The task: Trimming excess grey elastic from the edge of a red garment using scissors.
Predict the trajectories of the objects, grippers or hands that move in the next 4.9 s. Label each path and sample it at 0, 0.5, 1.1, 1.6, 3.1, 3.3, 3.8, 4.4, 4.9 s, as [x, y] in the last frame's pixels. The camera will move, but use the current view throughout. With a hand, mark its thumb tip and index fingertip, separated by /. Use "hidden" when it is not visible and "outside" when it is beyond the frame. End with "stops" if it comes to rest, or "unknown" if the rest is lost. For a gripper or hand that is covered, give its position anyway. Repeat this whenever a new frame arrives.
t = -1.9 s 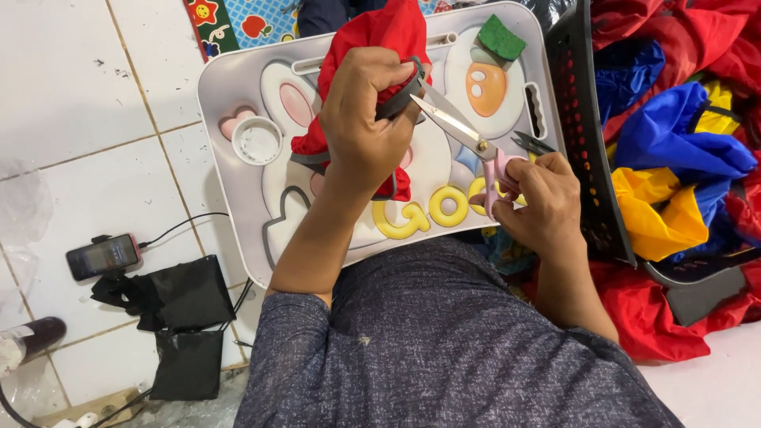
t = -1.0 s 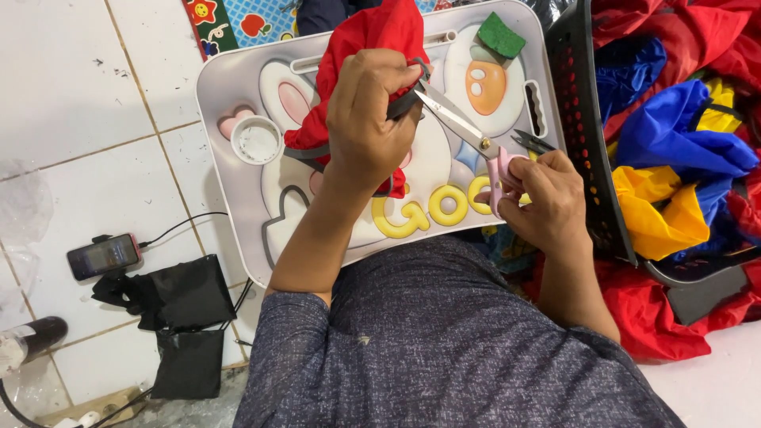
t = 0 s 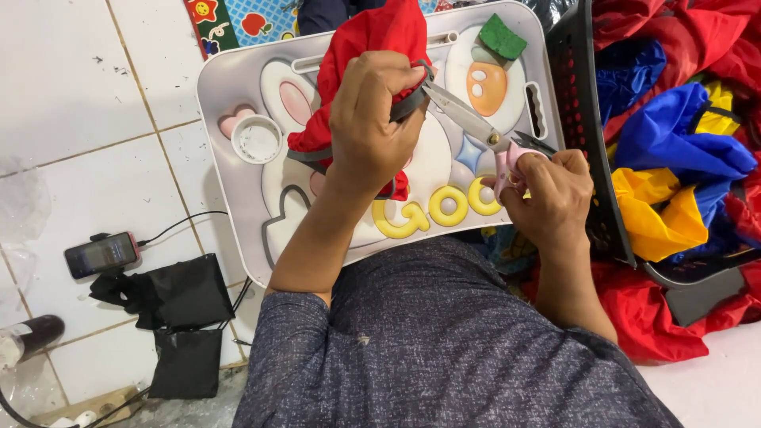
red garment with grey elastic trim: [392, 90] [389, 86] [389, 89] [389, 91] [379, 104] [379, 104] [379, 101] [378, 94] [386, 104]
pink-handled scissors: [495, 140] [524, 123] [509, 136] [501, 142] [504, 141] [503, 141] [518, 138] [525, 132] [555, 121]
left hand: [427, 85]/[417, 77] [450, 93]/[428, 67] [427, 96]/[420, 69] [405, 105]/[418, 86] [406, 122]/[417, 104] [407, 122]/[418, 105] [407, 117]/[418, 102] [417, 109]/[419, 78] [431, 113]/[435, 92]
right hand: [489, 169]/[516, 174] [505, 168]/[532, 158] [497, 180]/[520, 165] [507, 181]/[525, 169] [512, 167]/[536, 165] [511, 156]/[536, 165] [499, 173]/[535, 165] [480, 195]/[528, 157] [527, 161]/[557, 150]

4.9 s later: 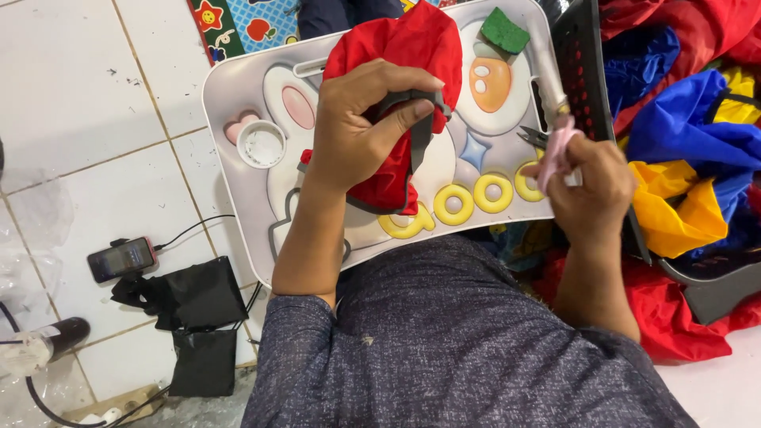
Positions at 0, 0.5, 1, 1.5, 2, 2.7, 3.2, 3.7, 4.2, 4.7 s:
red garment with grey elastic trim: [386, 102] [390, 95] [402, 99] [385, 105] [405, 97] [411, 113] [410, 113] [417, 114] [395, 106] [404, 107]
pink-handled scissors: [561, 114] [748, 137] [690, 128] [692, 116] [702, 107] stops
small black thread snips: [537, 139] [537, 139] [537, 139] [537, 139] [537, 139] [537, 139] [537, 139] [533, 143] [530, 146] [522, 146]
left hand: [432, 110]/[436, 89] [401, 109]/[400, 84] [389, 106]/[397, 90] [403, 112]/[413, 86] [410, 132]/[439, 86] [450, 133]/[458, 106] [457, 122]/[450, 111] [449, 124]/[448, 111] [426, 104]/[415, 89] [446, 120]/[444, 103]
right hand: [535, 156]/[565, 144] [723, 157]/[753, 145] [671, 175]/[686, 167] [657, 138]/[673, 136] [421, 138]/[455, 95] [465, 132]/[484, 117] [463, 128]/[474, 114] [484, 117]/[492, 106] [532, 158]/[540, 140] [512, 153]/[528, 128]

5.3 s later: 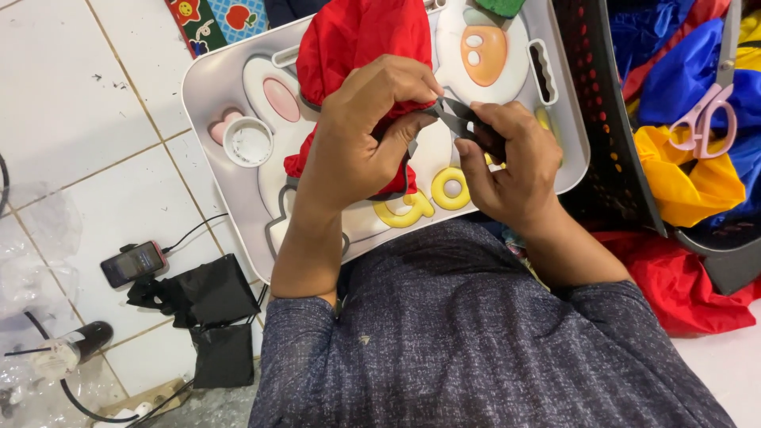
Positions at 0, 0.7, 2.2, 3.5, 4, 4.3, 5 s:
small black thread snips: [468, 124] [469, 123] [468, 129] [461, 125] [471, 124] [488, 125] [464, 131]

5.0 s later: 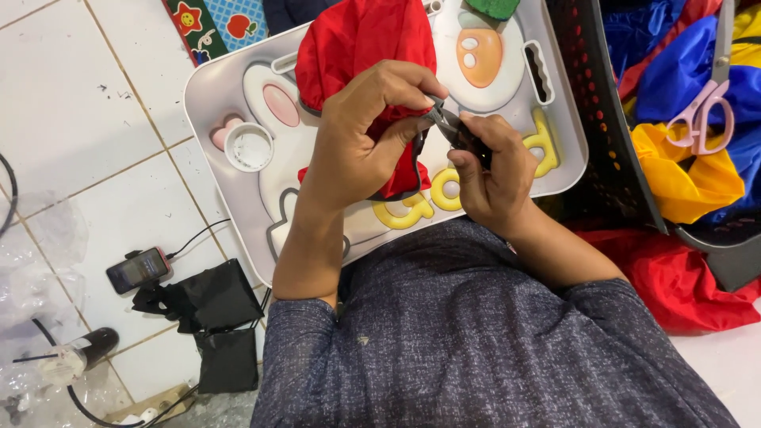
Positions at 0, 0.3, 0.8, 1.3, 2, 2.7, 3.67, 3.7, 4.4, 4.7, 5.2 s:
small black thread snips: [459, 132] [468, 134] [456, 129] [495, 122] [482, 132] [456, 129] [478, 132] [478, 132] [491, 126] [484, 132] [500, 111]
left hand: [428, 123]/[423, 112] [428, 128]/[424, 115] [427, 132]/[425, 112] [428, 122]/[422, 107] [425, 127]/[424, 116] [426, 133]/[429, 112] [434, 126]/[427, 112] [434, 127]/[427, 112] [437, 136]/[434, 120] [437, 133]/[438, 114] [409, 108]/[408, 75]
right hand: [449, 147]/[470, 119] [456, 144]/[475, 118] [449, 137]/[470, 116] [482, 137]/[504, 108] [466, 140]/[482, 116] [447, 137]/[468, 115] [460, 142]/[489, 117] [460, 142]/[488, 116] [474, 136]/[498, 113] [474, 137]/[494, 119] [491, 116]/[503, 102]

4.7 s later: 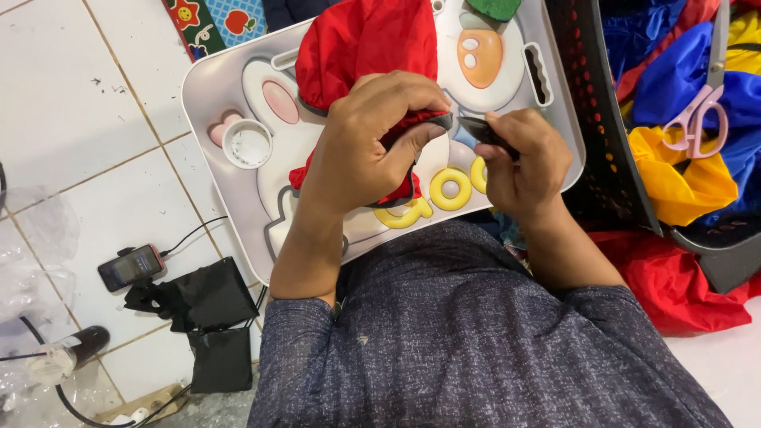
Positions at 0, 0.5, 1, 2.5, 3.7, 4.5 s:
red garment with grey elastic trim: [371, 93] [375, 97] [370, 98] [386, 92] [373, 103] [390, 104]
small black thread snips: [486, 132] [501, 112] [474, 132] [468, 136] [468, 143] [468, 143]
left hand: [440, 132]/[441, 112] [412, 106]/[413, 73] [411, 107]/[406, 78] [419, 101]/[416, 75] [418, 109]/[406, 81] [453, 114]/[443, 95]
right hand: [476, 136]/[497, 118] [492, 116]/[505, 103] [472, 139]/[484, 127] [467, 150]/[476, 130] [480, 113]/[492, 109] [456, 109]/[472, 88]

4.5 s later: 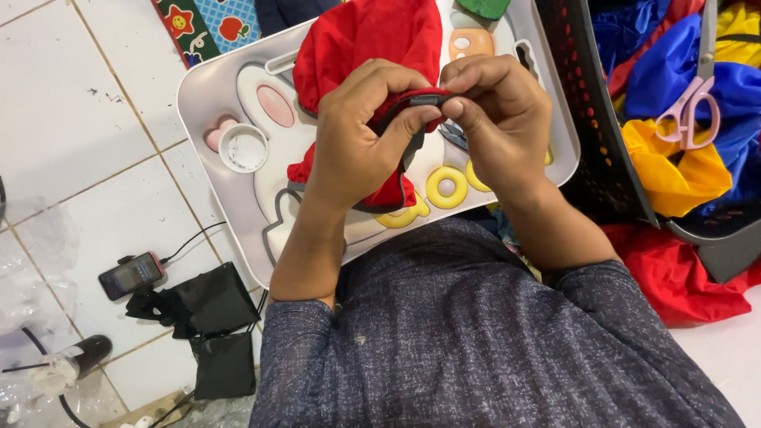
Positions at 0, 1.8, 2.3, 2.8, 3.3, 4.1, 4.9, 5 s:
red garment with grey elastic trim: [378, 105] [369, 97] [359, 92] [355, 93] [356, 96] [358, 97] [389, 102] [390, 103]
pink-handled scissors: [705, 67] [743, 119] [504, 110] [491, 125] [497, 120] [519, 97] [506, 40] [509, 35]
left hand: [440, 113]/[430, 94] [415, 109]/[408, 77] [401, 102]/[394, 84] [398, 103]/[394, 84] [401, 105]/[395, 86] [421, 112]/[398, 88] [417, 125]/[430, 91] [419, 121]/[430, 91]
right hand: [444, 108]/[458, 87] [748, 87]/[715, 113] [495, 182]/[526, 140] [517, 171]/[523, 139] [520, 153]/[537, 140] [482, 153]/[515, 124] [460, 110]/[498, 73] [463, 108]/[498, 71]

